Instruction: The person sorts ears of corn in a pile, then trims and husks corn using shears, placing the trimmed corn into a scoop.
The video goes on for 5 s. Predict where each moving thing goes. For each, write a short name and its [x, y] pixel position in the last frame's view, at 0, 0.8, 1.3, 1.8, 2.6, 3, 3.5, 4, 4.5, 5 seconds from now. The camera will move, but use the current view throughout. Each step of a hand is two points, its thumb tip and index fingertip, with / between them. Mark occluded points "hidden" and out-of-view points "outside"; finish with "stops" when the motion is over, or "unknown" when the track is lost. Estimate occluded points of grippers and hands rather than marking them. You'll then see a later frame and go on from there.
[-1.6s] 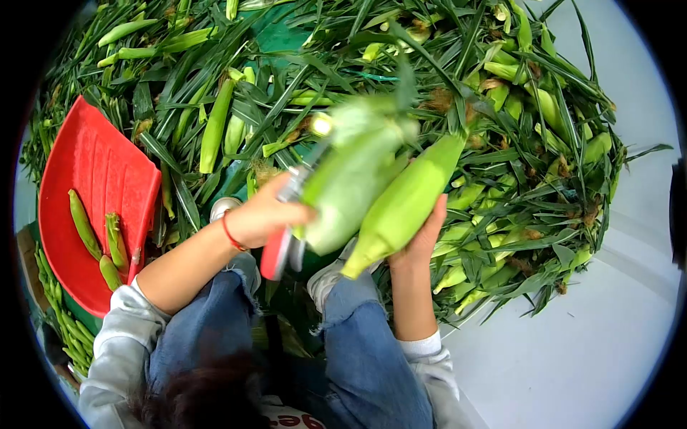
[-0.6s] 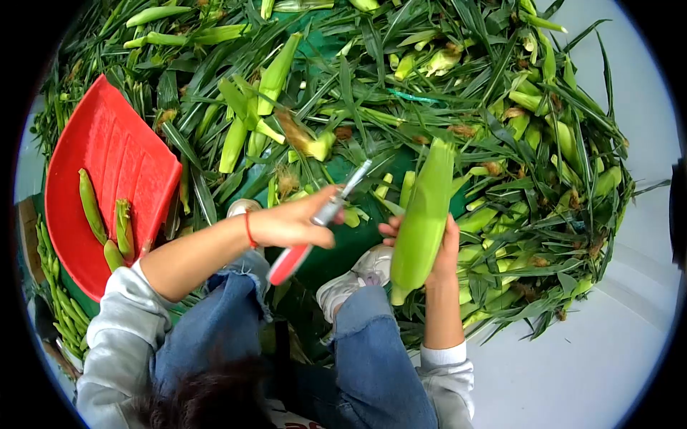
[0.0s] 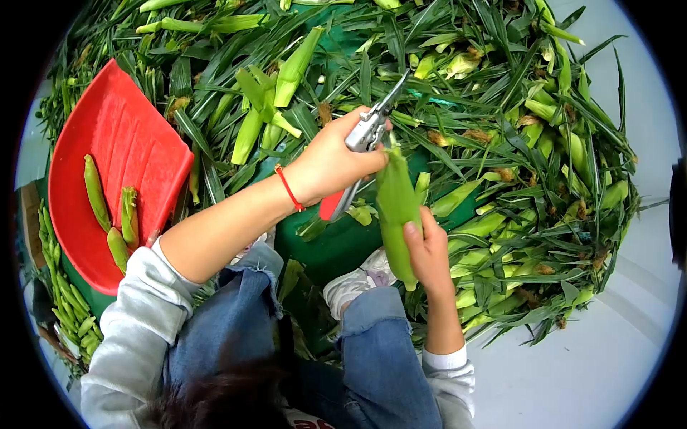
red-handled pruning shears: [365, 137] [356, 162] [323, 163] [348, 209] [143, 195] [365, 200] [339, 203] [369, 242] [361, 198] [347, 187]
green ear of corn: [398, 214] [410, 185] [422, 207] [408, 203] [194, 209] [130, 212] stops
green ear of corn: hidden hidden hidden hidden [468, 235] [409, 223] [436, 196] [469, 213] [442, 212] [404, 163]
left hand: [386, 158]/[389, 131] [369, 154]/[382, 135] [339, 134]/[365, 139] [366, 252]/[362, 186] [147, 202]/[144, 153] [373, 237]/[387, 192] [366, 224]/[369, 198] [386, 243]/[391, 219] [389, 197]/[381, 173] [370, 213]/[374, 168]
right hand: [400, 224]/[404, 205] [365, 209]/[394, 177] [434, 197]/[420, 182] [433, 210]/[417, 188] [447, 241]/[468, 241] [442, 236]/[445, 213] [463, 195]/[456, 181] [490, 220]/[487, 201] [480, 215]/[464, 195] [436, 206]/[447, 191]

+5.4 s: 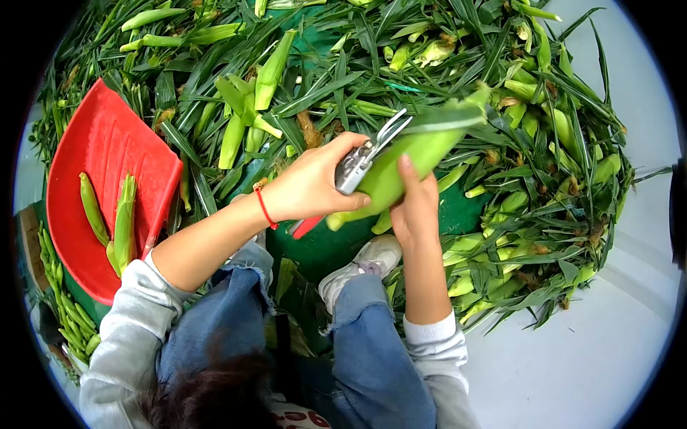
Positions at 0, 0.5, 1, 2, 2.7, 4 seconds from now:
red-handled pruning shears: [352, 172] [341, 239] [359, 164] [296, 159] [302, 185] [384, 223]
green ear of corn: [408, 159] [455, 184] [398, 183] [381, 186] [354, 184] [105, 205]
left hand: [358, 197]/[361, 147] [362, 233]/[369, 213] [367, 181]/[360, 130] [309, 181]/[309, 159] [315, 179]/[319, 165] [397, 248]/[395, 214]
right hand: [412, 161]/[415, 148] [450, 182]/[461, 170] [395, 209]/[424, 183] [404, 216]/[423, 181] [389, 190]/[366, 175] [528, 208]/[523, 207]

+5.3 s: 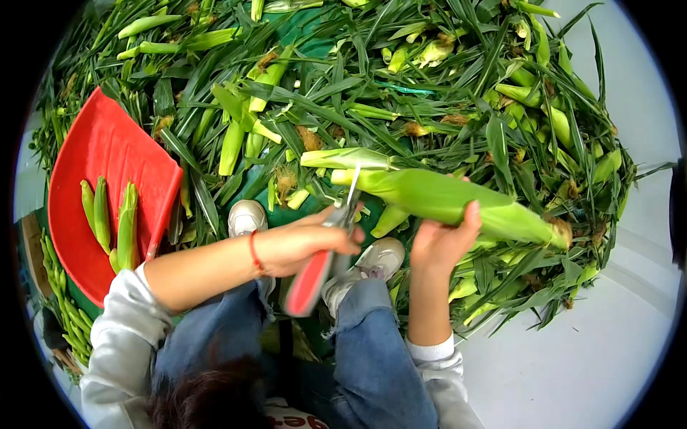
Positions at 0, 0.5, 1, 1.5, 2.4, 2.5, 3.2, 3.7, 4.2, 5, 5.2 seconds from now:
red-handled pruning shears: [331, 241] [370, 210] [318, 253] [337, 229] [355, 197] [356, 191] [288, 205] [83, 231] [233, 157] [327, 216] [314, 210]
green ear of corn: [451, 202] [453, 194] [473, 198] [450, 185] [399, 221] [400, 217] [334, 193] [98, 239] [104, 244] [113, 252] [113, 252]
green ear of corn: hidden hidden hidden hidden hidden hidden hidden hidden [411, 185] [397, 209] [397, 194]
left hand: [344, 247]/[358, 211] [352, 229]/[370, 182] [340, 239]/[351, 237] [341, 248]/[355, 208] [357, 217]/[373, 181] [356, 203]/[365, 170] [296, 208]/[307, 180] [84, 243]/[76, 221] [235, 176]/[247, 123] [349, 240]/[352, 207] [340, 232]/[347, 202]
right hand: [476, 199]/[477, 183] [454, 192]/[456, 180] [487, 200]/[484, 183] [427, 197]/[458, 178] [417, 206]/[380, 210] [420, 201]/[382, 207] [376, 213]/[378, 182] [513, 250]/[529, 256] [412, 209]/[429, 190] [435, 210]/[438, 184] [449, 234]/[461, 225]

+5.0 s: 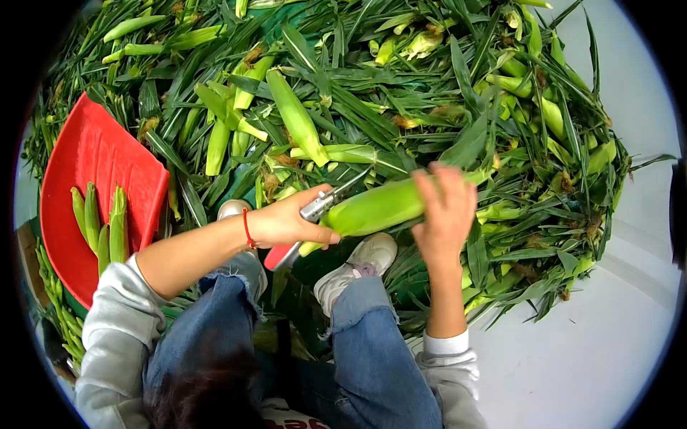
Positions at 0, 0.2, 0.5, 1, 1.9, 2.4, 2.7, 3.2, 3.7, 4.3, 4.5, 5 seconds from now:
red-handled pruning shears: [313, 214] [301, 208] [295, 187] [298, 225] [241, 216] hidden [224, 174] [286, 200] [268, 193] [288, 197] [317, 222] [320, 219]
green ear of corn: [386, 205] [386, 189] [436, 178] [437, 201] [311, 180] hidden hidden hidden hidden hidden hidden hidden
green ear of corn: hidden hidden hidden hidden hidden hidden hidden hidden [488, 208] [423, 189] [367, 229] [399, 165]
left hand: [337, 239]/[340, 203] [328, 230]/[335, 198] [310, 208]/[307, 169] [323, 239]/[324, 205] [263, 251]/[266, 198] unknown
right hand: [425, 204]/[428, 178] [441, 228]/[454, 219] [436, 185]/[440, 171] [456, 203]/[441, 182] [431, 181]/[406, 151] [405, 220]/[399, 211] [461, 228]/[471, 217] [578, 214]/[580, 210] [400, 298]/[402, 290] [412, 213]/[443, 182] [380, 236]/[389, 212] [404, 214]/[410, 189]

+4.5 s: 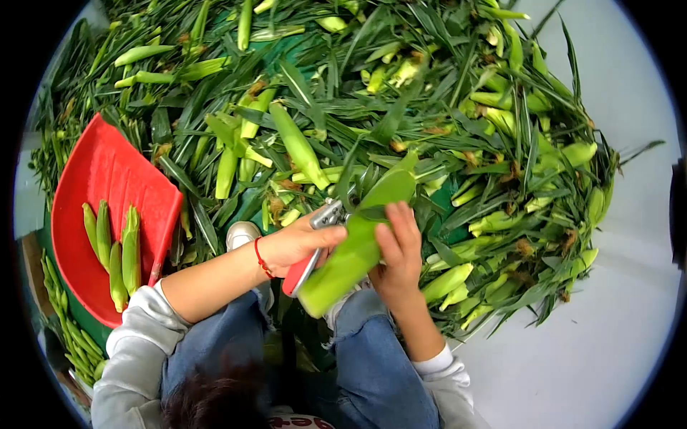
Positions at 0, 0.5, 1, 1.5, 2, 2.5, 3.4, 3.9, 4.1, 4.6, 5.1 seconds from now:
red-handled pruning shears: [318, 236] [320, 233] [279, 199] [338, 267] [346, 234] [338, 239] [335, 235] [302, 222] [299, 223] [281, 177] [295, 188]
green ear of corn: [360, 238] [385, 183] [461, 207] [437, 224] [403, 206] [393, 226] [372, 198] [346, 202] [349, 209] [355, 214] [312, 209]
left hand: [338, 226]/[351, 214] [335, 257]/[342, 206] [299, 206]/[296, 179] [350, 266]/[364, 246] [356, 266]/[354, 217] [343, 267]/[349, 229] [337, 254]/[335, 194] [303, 237]/[318, 183] [298, 241]/[318, 188] [298, 197]/[299, 159] [307, 187]/[315, 163]
right hand: [373, 247]/[377, 223] [394, 226]/[399, 205] [488, 212]/[469, 187] [460, 217]/[447, 203] [435, 205]/[404, 190] [438, 212]/[401, 189] [365, 213]/[378, 192] [363, 231]/[385, 199] [367, 236]/[382, 203] [355, 236]/[372, 196] [327, 230]/[351, 196]

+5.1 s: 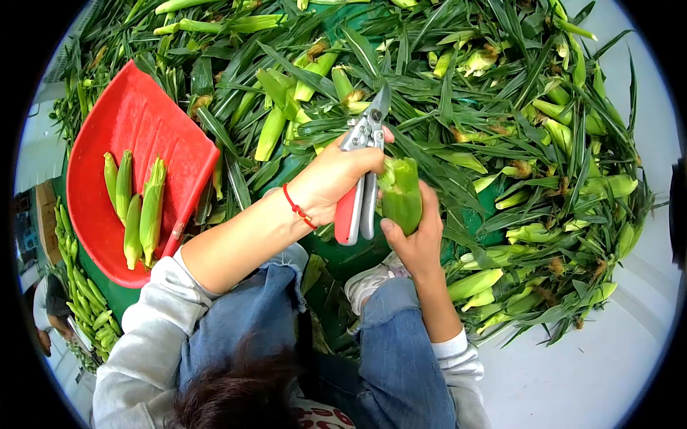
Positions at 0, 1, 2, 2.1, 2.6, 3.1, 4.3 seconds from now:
red-handled pruning shears: [363, 163] [380, 161] [144, 198] [115, 200] [371, 167] [401, 208] [401, 202]
green ear of corn: [400, 195] [508, 222] [175, 174] [131, 180] [159, 207] stops
green ear of corn: [473, 284] [473, 284] [473, 284] [473, 284] [481, 265] [456, 224] [489, 202]
left hand: [378, 165]/[389, 139] [383, 180]/[411, 137] [165, 208]/[147, 174] [124, 212]/[111, 191] [372, 203]/[386, 153] [415, 242]/[425, 206] [407, 231]/[416, 185]
right hand: [387, 215]/[420, 183] [488, 183]/[467, 172] [476, 249]/[473, 246] [474, 279]/[479, 281] [461, 272]/[481, 266] [467, 233]/[460, 209] [526, 228]/[510, 197]

